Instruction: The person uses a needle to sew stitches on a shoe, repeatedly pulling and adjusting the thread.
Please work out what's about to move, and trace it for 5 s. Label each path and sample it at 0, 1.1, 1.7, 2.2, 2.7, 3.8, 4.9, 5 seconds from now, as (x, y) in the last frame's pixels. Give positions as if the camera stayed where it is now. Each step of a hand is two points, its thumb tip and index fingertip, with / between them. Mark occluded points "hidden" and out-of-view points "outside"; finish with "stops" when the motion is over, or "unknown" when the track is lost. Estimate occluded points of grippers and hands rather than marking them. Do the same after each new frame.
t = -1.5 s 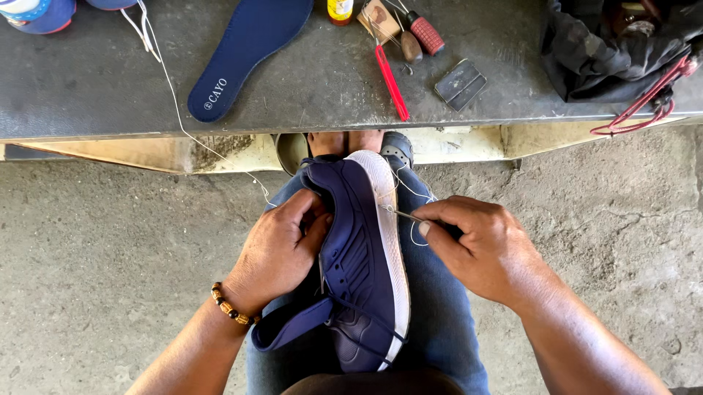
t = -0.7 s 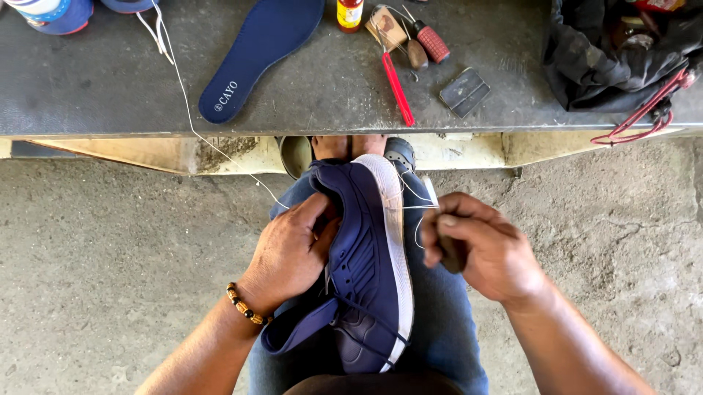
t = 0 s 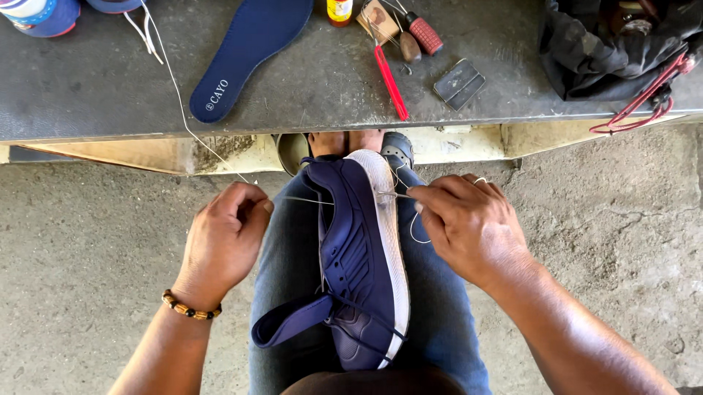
wooden-handled sewing awl: (406, 196) (413, 208) (504, 238) (448, 205) (415, 210) (417, 224) (385, 211) (382, 212)
white sewing thread: (305, 200) (413, 217) (435, 201) (414, 195) (316, 212) (284, 200) stops
left hand: (268, 203)/(265, 201) (329, 226)/(329, 223) (324, 215)/(316, 221) (280, 238)/(279, 241) (310, 224)/(300, 216) (353, 246)/(355, 225) (355, 245)/(338, 245) (352, 244)/(340, 239)
right hand: (425, 203)/(415, 196) (425, 213)/(413, 208) (517, 228)/(508, 222) (444, 218)/(436, 179) (391, 221)/(409, 203) (417, 230)/(396, 207) (411, 224)/(386, 213) (403, 222)/(390, 216)

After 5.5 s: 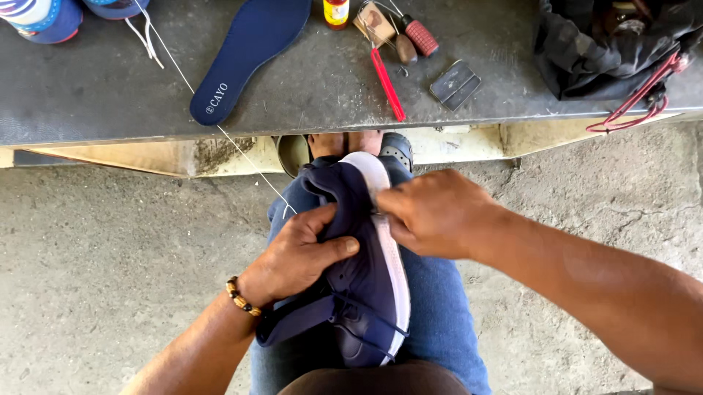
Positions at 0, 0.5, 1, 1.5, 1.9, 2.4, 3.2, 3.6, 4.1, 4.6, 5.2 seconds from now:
navy sneaker with white sole: (367, 263) (364, 263) (361, 262) (363, 258) (362, 252) (359, 254) (363, 261) (361, 257) (356, 273) (360, 299) (358, 288)
wooden-handled sewing awl: (380, 213) (388, 213) (386, 212) (424, 199) (432, 223) (410, 213) (401, 241) (418, 223) (400, 233) (396, 256) (426, 258)
white sewing thread: (282, 201) (305, 219) (263, 179) (403, 188) (399, 206) (304, 197) (405, 192) (398, 204) (403, 193) (404, 206) (293, 223)
left hand: (348, 244)/(350, 227) (283, 232)/(271, 220) (326, 216)/(337, 207) (341, 218)/(349, 205) (295, 205)/(303, 184) (272, 198)/(274, 178) (325, 232)/(309, 165) (318, 228)/(305, 165) (319, 221)/(306, 161) (316, 251)/(308, 188) (255, 214)/(257, 220)
right hand: (393, 223)/(397, 223) (390, 222)/(398, 212) (388, 219)/(394, 211) (389, 219)/(426, 217) (424, 215)/(416, 234) (408, 219)/(395, 214) (388, 253)/(386, 240) (425, 230)/(417, 223) (379, 244)/(385, 228) (390, 263)/(391, 248) (420, 248)/(410, 244)

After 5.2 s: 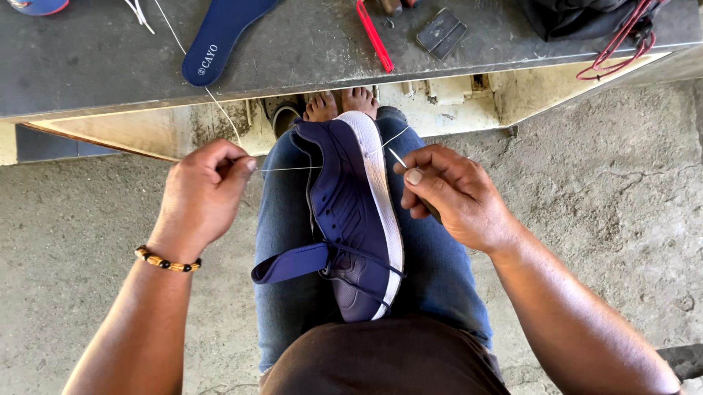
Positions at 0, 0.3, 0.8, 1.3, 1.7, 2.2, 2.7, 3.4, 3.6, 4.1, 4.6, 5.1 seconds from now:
navy sneaker with white sole: (354, 217) (354, 217) (357, 212) (357, 207) (352, 176) (355, 202) (359, 194) (359, 191) (360, 191) (356, 194) (358, 193) (359, 187)
wooden-handled sewing awl: (417, 187) (461, 195) (419, 172) (403, 171) (384, 165) (375, 164) (397, 162) (380, 162) (375, 161) (381, 160) (381, 160) (405, 151)
white sewing thread: (288, 169) (288, 173) (261, 150) (265, 145) (306, 155) (270, 142) (275, 138) (276, 140) (274, 141) (263, 122) (283, 117) (393, 128)
left hand: (250, 160)/(253, 167) (253, 163)/(257, 155) (327, 182)/(322, 174) (326, 178)/(316, 176) (278, 161)/(284, 164) (318, 178)/(311, 186) (352, 185)/(339, 185) (347, 185)/(325, 187) (347, 188)/(328, 188) (311, 162)/(314, 161) (315, 167)/(327, 160) (334, 170)/(344, 154)
right hand: (411, 175)/(401, 176) (451, 161)/(433, 173) (423, 179)/(405, 166) (410, 177)/(391, 162) (406, 175)/(383, 160) (405, 167)/(394, 170) (409, 172)/(388, 153) (411, 174)/(380, 157) (399, 177)/(380, 166) (385, 166)/(384, 164) (384, 168)/(389, 160) (413, 149)/(415, 167)

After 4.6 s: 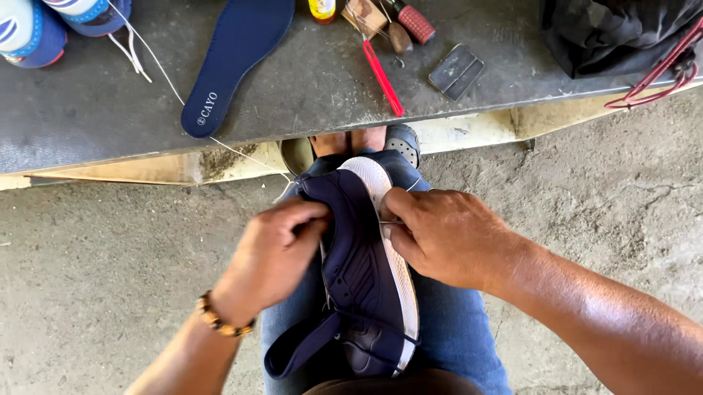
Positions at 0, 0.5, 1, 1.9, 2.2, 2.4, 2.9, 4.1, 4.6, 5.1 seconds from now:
wooden-handled sewing awl: (391, 223) (417, 218) (405, 218) (626, 232) (509, 219) (441, 212) (415, 214) (406, 235) (402, 232) (381, 228)
white sewing thread: (286, 178) (404, 190) (271, 207) (481, 195) (479, 193) (407, 195) (318, 222) (280, 214) stops
left hand: (321, 229)/(333, 221) (341, 232)/(351, 215) (209, 205)/(207, 183) (291, 227)/(292, 230) (281, 254)/(259, 271) (299, 257)/(300, 256) (320, 233)/(313, 220) (351, 259)/(347, 254) (349, 258)/(339, 258) (352, 263)/(347, 257)
right hand: (394, 232)/(399, 221) (426, 221)/(428, 233) (413, 227)/(400, 216) (605, 241)/(605, 248) (667, 244)/(654, 207) (438, 225)/(428, 174) (389, 239)/(411, 212) (419, 249)/(390, 222) (425, 245)/(390, 222) (408, 238)/(381, 227)

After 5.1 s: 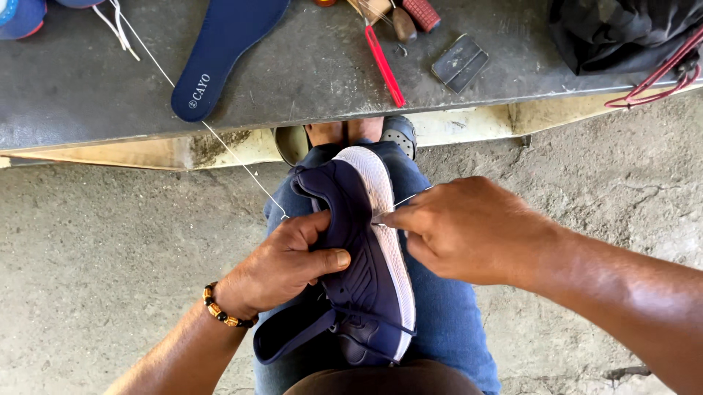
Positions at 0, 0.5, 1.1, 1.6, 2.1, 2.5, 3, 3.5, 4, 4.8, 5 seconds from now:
wooden-handled sewing awl: (382, 223) (391, 220) (390, 220) (429, 215) (486, 254) (414, 210) (429, 239) (416, 222) (447, 251) (416, 220) (414, 226)
white sewing thread: (277, 206) (270, 198) (262, 189) (415, 198) (427, 218) (276, 207) (315, 214) (289, 208) (314, 227) (392, 218) (390, 219)
left hand: (352, 257)/(347, 251) (344, 248)/(335, 219) (300, 229)/(317, 218) (345, 232)/(358, 212) (277, 214)/(297, 189) (184, 197)/(187, 168) (294, 220)/(298, 216) (234, 209)/(241, 216) (305, 226)/(315, 213) (343, 241)/(324, 233) (342, 246)/(328, 231)
right hand: (410, 234)/(382, 221) (395, 235)/(405, 228) (394, 229)/(400, 220) (396, 225)/(451, 220) (480, 231)/(468, 236) (431, 221)/(415, 208) (427, 242)/(418, 246) (427, 229)/(412, 218) (444, 251)/(431, 247) (412, 235)/(400, 228) (419, 235)/(403, 225)

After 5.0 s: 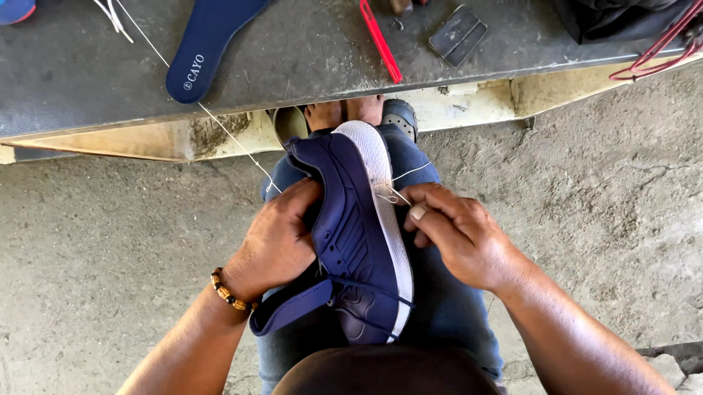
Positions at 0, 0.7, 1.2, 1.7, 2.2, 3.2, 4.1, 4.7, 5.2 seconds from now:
navy sneaker with white sole: (359, 235) (359, 248) (362, 262) (366, 259) (363, 255) stops
wooden-handled sewing awl: (411, 204) (407, 217) (407, 239) (432, 233) (432, 228) (421, 202) (409, 199) (417, 208) hidden
white sewing thread: (387, 197) (378, 195) (384, 209) (402, 191) (397, 203) (400, 184) (401, 190) (399, 200) (496, 179)
left hand: (339, 226)/(325, 212) (345, 240)/(330, 216) (355, 248)/(342, 238) (326, 228)/(331, 213) (325, 221)/(332, 204) (311, 231)/(307, 210) (315, 232)/(314, 210) (289, 232)/(276, 239) (307, 234)/(305, 217)
right hand: (416, 213)/(399, 203) (385, 229)/(388, 188) (390, 246)/(387, 205) (429, 241)/(417, 220) (433, 233)/(419, 223) (423, 205)/(408, 192) (426, 199)/(407, 192) (430, 212)/(416, 206) unknown

